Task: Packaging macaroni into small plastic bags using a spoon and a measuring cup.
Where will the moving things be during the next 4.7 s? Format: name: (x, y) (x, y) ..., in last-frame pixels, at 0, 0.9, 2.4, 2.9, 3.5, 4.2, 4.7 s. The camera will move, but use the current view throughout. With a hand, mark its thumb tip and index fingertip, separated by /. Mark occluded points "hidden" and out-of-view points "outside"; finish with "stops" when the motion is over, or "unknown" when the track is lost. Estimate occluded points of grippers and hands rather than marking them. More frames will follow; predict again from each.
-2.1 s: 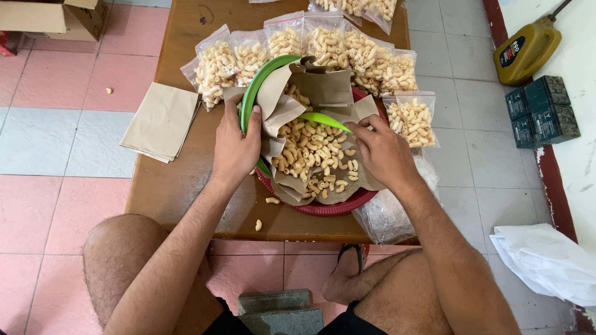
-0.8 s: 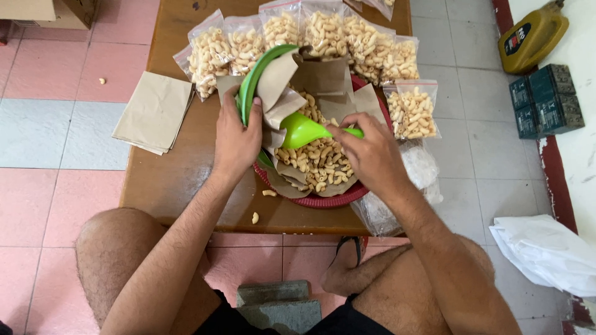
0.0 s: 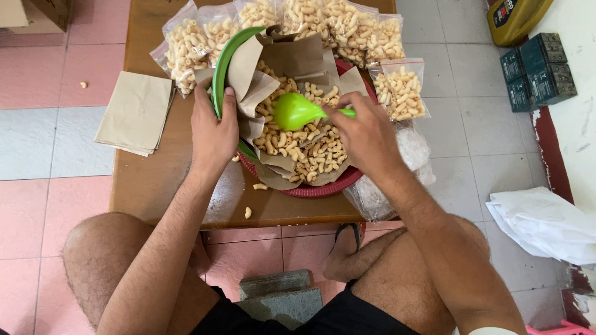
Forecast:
green bowl lined with brown paper: (258, 91) (271, 102) (270, 87) (270, 86) (265, 81) (278, 92) (274, 86)
green plastic spoon: (305, 112) (300, 110) (325, 94) (312, 105) (332, 106) (309, 111) (301, 120)
left hand: (229, 87)/(215, 78) (248, 95)/(238, 84) (239, 89)/(221, 66) (241, 89)/(224, 68) (233, 86)/(208, 62) (247, 92)/(235, 68) (239, 87)/(224, 64)
right hand: (338, 122)/(328, 118) (323, 112)/(308, 109) (351, 110)/(338, 103) (332, 111)/(318, 105) (363, 112)/(346, 98) (326, 110)/(313, 106) (335, 119)/(318, 117)

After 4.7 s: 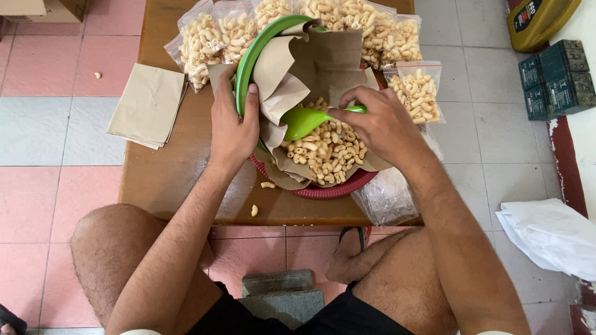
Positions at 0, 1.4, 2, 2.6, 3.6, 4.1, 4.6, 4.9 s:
green bowl lined with brown paper: (287, 84) (283, 81) (278, 79) (274, 75) (291, 88) (279, 80) (282, 74) (283, 82)
green plastic spoon: (313, 119) (322, 118) (361, 79) (363, 73) (311, 118) (349, 113) (329, 112) (334, 97)
left hand: (252, 84)/(238, 60) (243, 83)/(232, 62) (238, 80)/(225, 57) (228, 75)/(218, 57) (253, 87)/(241, 63) (240, 79)/(227, 54) (231, 76)/(232, 63) (239, 77)/(234, 59)
right hand: (347, 120)/(330, 117) (351, 128)/(337, 112) (397, 100)/(384, 83) (397, 93)/(389, 78) (337, 127)/(326, 115) (382, 125)/(370, 106) (360, 125)/(346, 107) (363, 108)/(350, 91)

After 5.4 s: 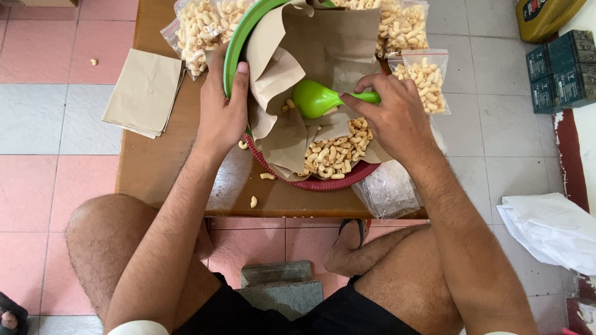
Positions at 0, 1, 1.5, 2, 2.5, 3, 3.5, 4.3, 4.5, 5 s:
green plastic spoon: (324, 99) (363, 108) (309, 109) (314, 113) (310, 107) (317, 110) (319, 106) (328, 102) (329, 100) (303, 112)
left hand: (240, 64)/(236, 44) (234, 60)/(224, 37) (255, 72)/(244, 47) (260, 73)/(245, 41) (253, 68)/(242, 40) (257, 71)/(244, 44) (256, 70)/(244, 43) (252, 70)/(240, 44) (257, 72)/(248, 50) (258, 74)/(242, 45)
right hand: (368, 105)/(342, 95) (397, 119)/(383, 101) (337, 124)/(335, 108) (343, 130)/(335, 124) (336, 119)/(328, 117) (341, 116)/(331, 112) (344, 114)/(334, 108) (350, 106)/(342, 102) (348, 104)/(341, 96) (317, 133)/(318, 119)

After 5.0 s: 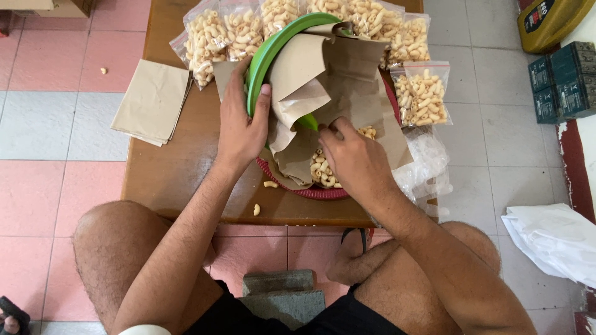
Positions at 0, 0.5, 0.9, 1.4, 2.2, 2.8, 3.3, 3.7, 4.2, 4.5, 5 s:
green bowl lined with brown paper: (303, 87) (291, 62) (289, 62) (296, 61) (303, 65) (295, 68) (204, 84) (187, 161) (188, 162) (182, 163) (157, 175)
green plastic spoon: (308, 122) (304, 124) (365, 125) (367, 121) (365, 112) (358, 120) (365, 110) (367, 128) (388, 135) (389, 129) (360, 141)
left hand: (265, 86)/(250, 59) (240, 74)/(226, 41) (235, 69)/(219, 42) (232, 67)/(224, 55) (234, 63)/(240, 68) (226, 69)/(222, 54) (127, 98)/(135, 87) (133, 166)/(140, 176) (126, 177)/(126, 179) (107, 174)/(125, 170) (56, 165)/(59, 159)
right hand: (321, 143)/(322, 129) (334, 147)/(325, 140) (403, 139)/(395, 129) (394, 139)/(386, 133) (394, 133)/(387, 127) (391, 140)/(386, 126) (397, 126)/(390, 110) (400, 138)/(392, 133) (413, 159)/(411, 143) (414, 154)/(411, 139) (395, 155)/(375, 140)

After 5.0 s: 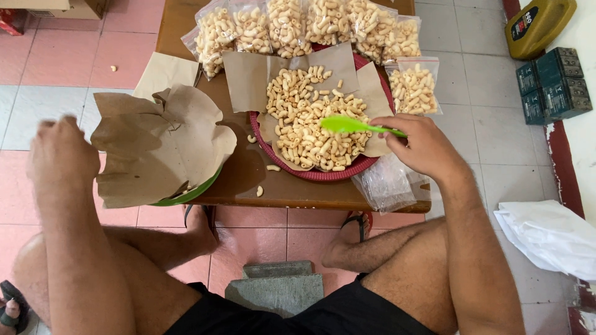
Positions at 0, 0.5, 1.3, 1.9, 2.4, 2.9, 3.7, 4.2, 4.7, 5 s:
green plastic spoon: (356, 126) (324, 110) (379, 112) (371, 111) stops
small clear zip bag: hidden hidden hidden hidden hidden (391, 179) (391, 175) (395, 170) (399, 160) (404, 138)
left hand: (74, 141)/(77, 137) (173, 101)/(174, 90) (210, 100)/(210, 92) (216, 111)/(211, 103) (225, 114)/(217, 105) (233, 118)/(221, 104) (232, 120)/(228, 104) (233, 123)/(226, 108) (241, 128)/(235, 112) (240, 130)/(237, 116)
right hand: (387, 135)/(369, 123) (354, 119)/(341, 108) (404, 126)/(394, 114) (405, 169)/(412, 172) (405, 169)/(407, 173) (400, 162)/(415, 166) (405, 146)/(406, 145) (411, 142)/(412, 139) (414, 134)/(416, 128) (421, 109)/(416, 105)

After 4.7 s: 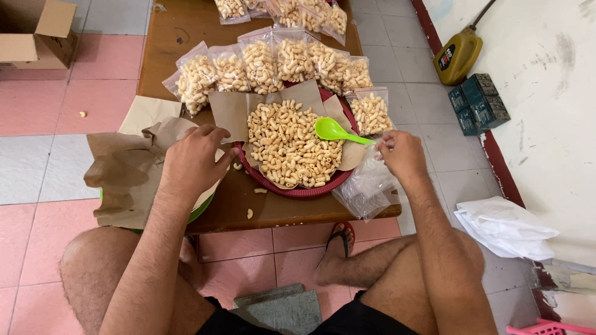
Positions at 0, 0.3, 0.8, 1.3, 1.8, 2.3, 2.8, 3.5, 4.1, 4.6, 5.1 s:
green plastic spoon: (338, 132) (338, 132) (338, 132) (338, 132) (338, 132) (338, 132) (338, 132) (340, 126) (323, 131) (326, 121) (301, 118)
small clear zip bag: (371, 169) (372, 150) (287, 156) (280, 143) (258, 151) (268, 167) (257, 166) (248, 171) (263, 164) (273, 164) (278, 147)
left hand: (233, 153)/(227, 140) (233, 155)/(229, 143) (276, 150)/(278, 138) (271, 141)/(259, 135) (280, 168)/(263, 130) (283, 194)/(280, 160) (280, 180)/(273, 146) (271, 175)/(251, 147) (287, 169)/(269, 140) (290, 168)/(271, 142) (293, 150)/(273, 122)
right hand: (379, 146)/(379, 142) (382, 126)/(377, 123) (300, 138)/(295, 132) (285, 143)/(282, 137) (286, 165)/(286, 165) (286, 175)/(285, 176) (320, 163)/(319, 150) (363, 142)/(360, 135) (345, 144)/(335, 139) (355, 137)/(344, 130) (338, 139)/(329, 130)

